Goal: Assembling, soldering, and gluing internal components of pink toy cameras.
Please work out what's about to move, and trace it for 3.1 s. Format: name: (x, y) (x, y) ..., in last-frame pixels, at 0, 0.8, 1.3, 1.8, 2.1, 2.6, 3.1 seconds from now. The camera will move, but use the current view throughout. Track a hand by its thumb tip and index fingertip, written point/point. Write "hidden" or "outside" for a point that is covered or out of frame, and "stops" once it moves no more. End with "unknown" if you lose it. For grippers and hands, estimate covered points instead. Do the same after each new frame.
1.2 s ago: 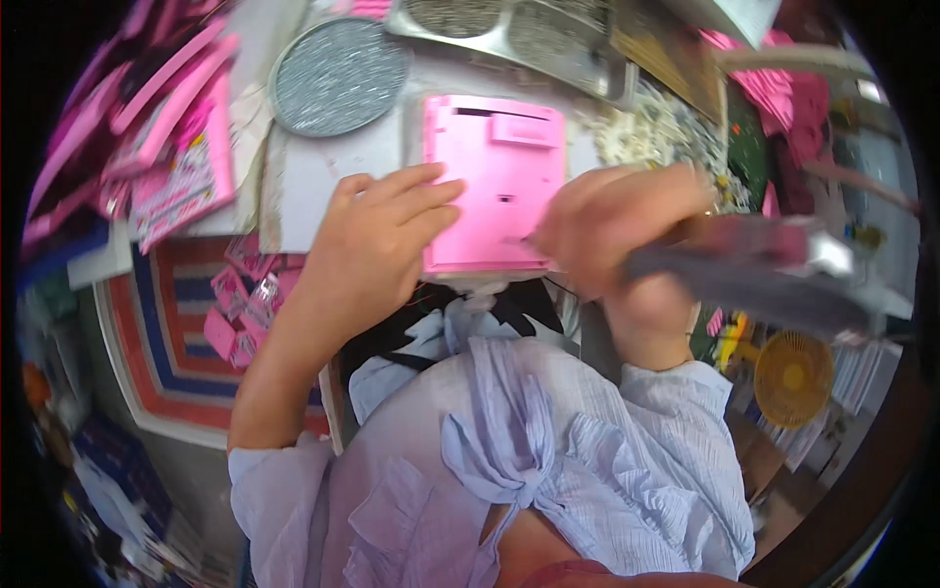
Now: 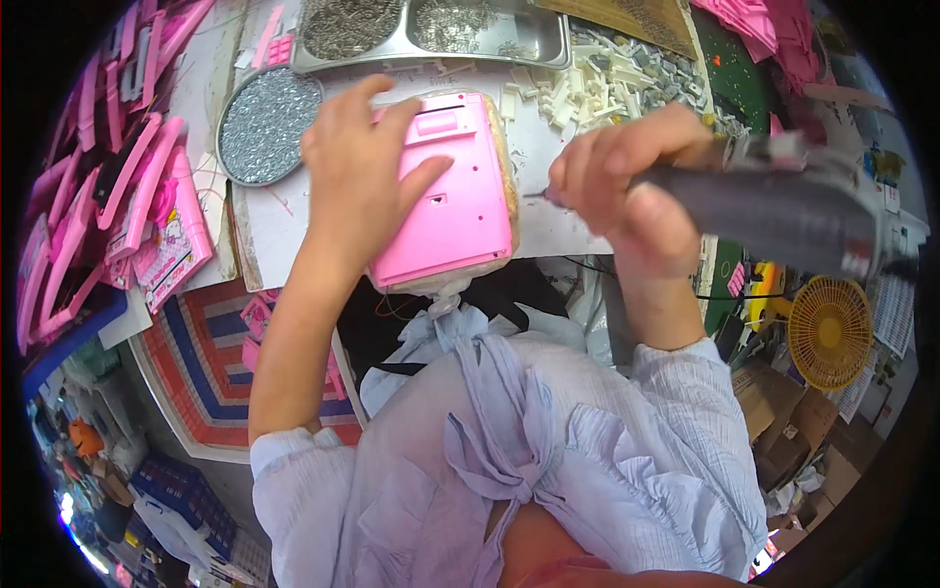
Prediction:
closed pink plastic toy casing: (444, 191) (313, 346) hidden hidden hidden hidden hidden
dark gray electric screwdriver: (749, 210) (679, 10) outside outside outside hidden hidden
open pink toy casing with brown circuit board: hidden hidden hidden hidden (294, 25) (425, 199) (431, 184)
left hand: (440, 153)/(424, 108) (302, 355)/(296, 366) (82, 112)/(76, 126) unknown
right hand: (630, 195)/(611, 149) (623, 4)/outside (594, 7)/outside (614, 100)/(650, 25) (531, 37)/(404, 62) (479, 186)/(501, 123) (510, 142)/(499, 127)

